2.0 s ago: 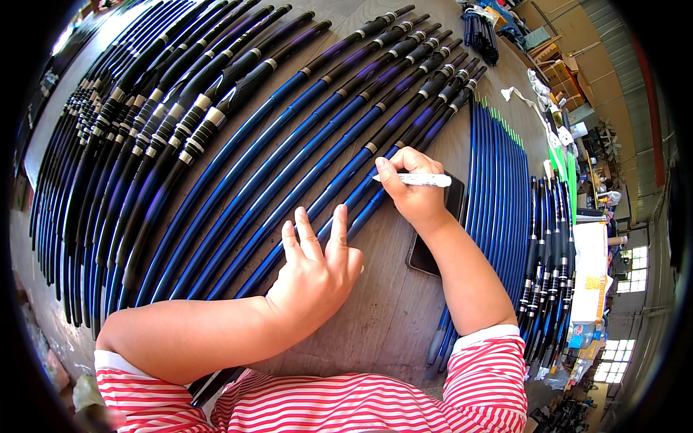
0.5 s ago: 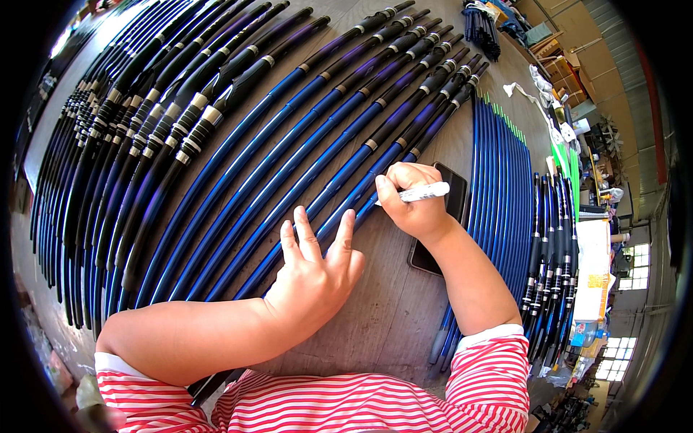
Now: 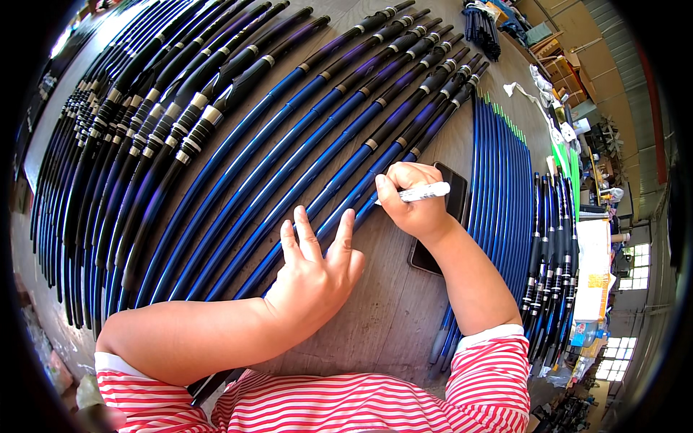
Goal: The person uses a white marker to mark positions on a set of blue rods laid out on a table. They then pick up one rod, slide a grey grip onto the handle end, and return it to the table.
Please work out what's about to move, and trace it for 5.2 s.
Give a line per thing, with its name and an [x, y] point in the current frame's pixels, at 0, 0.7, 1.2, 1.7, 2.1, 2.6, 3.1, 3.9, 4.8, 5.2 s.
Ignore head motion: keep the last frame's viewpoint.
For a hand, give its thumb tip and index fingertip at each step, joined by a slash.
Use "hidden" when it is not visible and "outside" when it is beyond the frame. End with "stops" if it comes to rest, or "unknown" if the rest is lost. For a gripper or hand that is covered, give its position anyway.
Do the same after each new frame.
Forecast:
white marker pen: [417, 194] [424, 193] [417, 196] [418, 196] [426, 198] hidden [464, 426] outside [427, 188] [423, 196]
white marker cap: hidden hidden hidden hidden hidden [339, 243] [316, 199] [361, 244] hidden hidden

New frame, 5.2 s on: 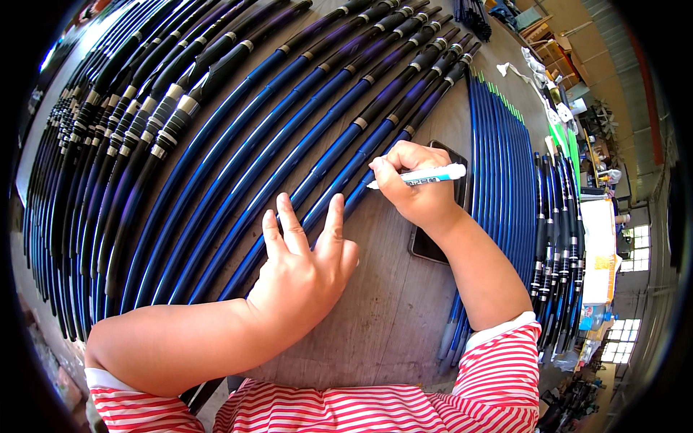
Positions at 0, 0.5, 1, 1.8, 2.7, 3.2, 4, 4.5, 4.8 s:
white marker pen: [421, 176] [425, 175] [425, 177] [427, 181] [418, 167] [413, 169] [417, 170] [375, 202] [371, 200]
right hand: [374, 162]/[393, 177] [379, 159]/[395, 177] [376, 162]/[396, 177] [387, 159]/[395, 178] [385, 162]/[385, 155] [380, 164]/[385, 156] [384, 161]/[387, 155] [351, 196]/[353, 180] [346, 195]/[350, 179]

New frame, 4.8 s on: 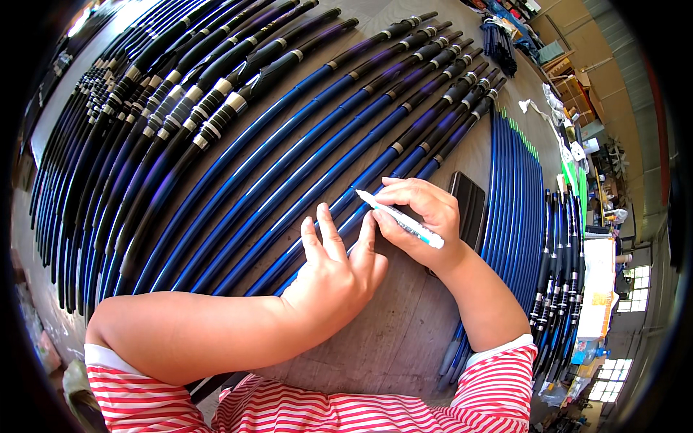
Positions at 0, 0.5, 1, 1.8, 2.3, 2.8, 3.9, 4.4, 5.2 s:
white marker pen: [401, 219] [414, 217] [447, 207] [447, 209] [449, 206] [439, 194] [441, 192] [454, 194] [499, 362]
left hand: [360, 266]/[347, 257] [360, 267]/[347, 256] [362, 269]/[342, 260] [356, 268]/[343, 258] [355, 267]/[343, 257] [364, 270]/[342, 260] [363, 269]/[343, 259] [363, 269]/[342, 260] [385, 276]/[374, 265]
right hand: [378, 212]/[384, 198] [390, 205]/[392, 194] [410, 185]/[418, 199] [414, 182]/[423, 195] [414, 179]/[423, 190] [404, 175]/[414, 182] [407, 174]/[416, 182] [423, 167]/[428, 181] [493, 363]/[498, 357]

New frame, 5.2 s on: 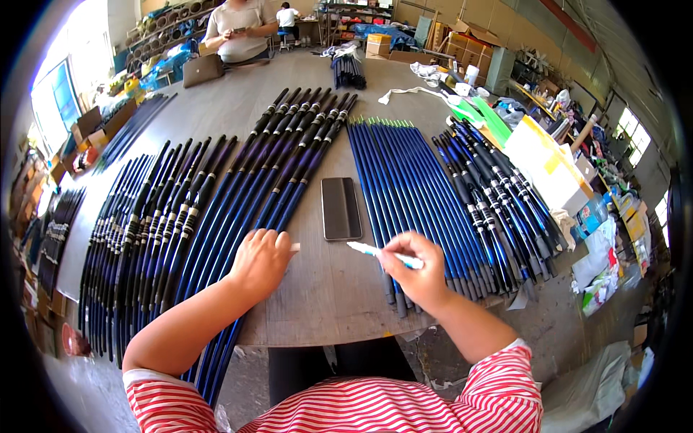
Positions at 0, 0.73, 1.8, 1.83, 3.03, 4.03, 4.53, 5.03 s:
white marker pen: [386, 255] [391, 293] [371, 313] [372, 313] [339, 364] [329, 271] [372, 326] [505, 358]
white marker cap: [295, 248] [335, 285] [346, 310] [346, 310] hidden hidden hidden hidden
left hand: [289, 253]/[279, 250] [337, 290]/[329, 287] [341, 317]/[325, 310] [341, 318]/[325, 311] [328, 377]/[317, 374] [320, 290]/[312, 297] [351, 330]/[347, 320] [485, 366]/[471, 363]
right hand: [378, 257]/[381, 252] [391, 301]/[395, 285] [370, 319]/[372, 304] [370, 320]/[372, 304] [346, 369]/[337, 360] [342, 347]/[340, 337] [375, 330]/[371, 321] [516, 351]/[513, 355]

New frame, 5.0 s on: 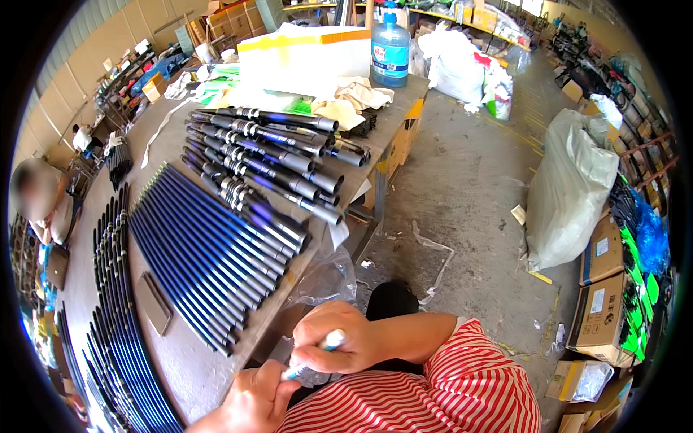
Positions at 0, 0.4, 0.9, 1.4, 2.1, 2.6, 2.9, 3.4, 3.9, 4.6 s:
white marker pen: [314, 354] [438, 132] [420, 52] [393, 33] [392, 32] [391, 34] [392, 36] [498, 163] [497, 210] [490, 246]
left hand: [294, 378]/[283, 378] [349, 132]/[338, 142] outside/[363, 3] [399, 19]/[384, 29] [396, 16]/[383, 31] [391, 21]/[385, 27] [397, 21]/[384, 31] outside [146, 87]/[151, 108] [120, 384]/[123, 395]
right hand: [294, 356]/[303, 357] [455, 125]/[445, 128] [428, 55]/[416, 57] [399, 35]/[387, 37] [397, 34]/[387, 36] [396, 36]/[386, 38] [398, 38]/[387, 41] [493, 165]/[490, 169] [501, 206]/[504, 202] [489, 236]/[495, 234]

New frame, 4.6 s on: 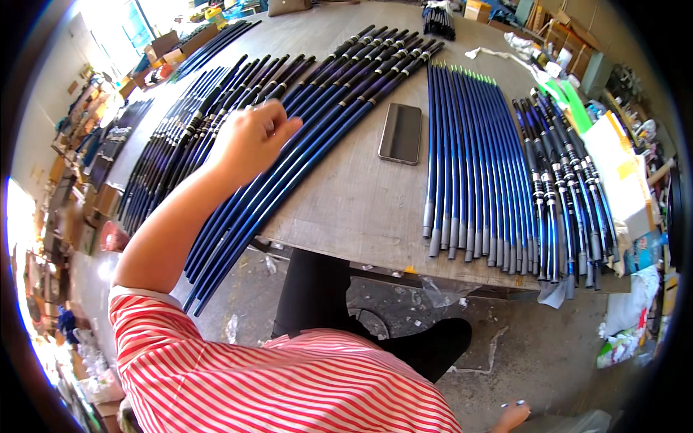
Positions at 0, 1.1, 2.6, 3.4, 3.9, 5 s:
white marker pen: [513, 404] [357, 88] [351, 88] [345, 139] [340, 140] [367, 115]
left hand: [299, 124]/[278, 130] [326, 180]/[294, 146] [322, 183]/[294, 151] [321, 180]/[308, 145] [320, 180]/[306, 145] [315, 180]/[314, 146]
right hand: [522, 399]/[524, 404] [345, 90]/[347, 83] [341, 87]/[345, 88] [337, 140]/[339, 134] [334, 141]/[336, 133] [356, 118]/[359, 115]

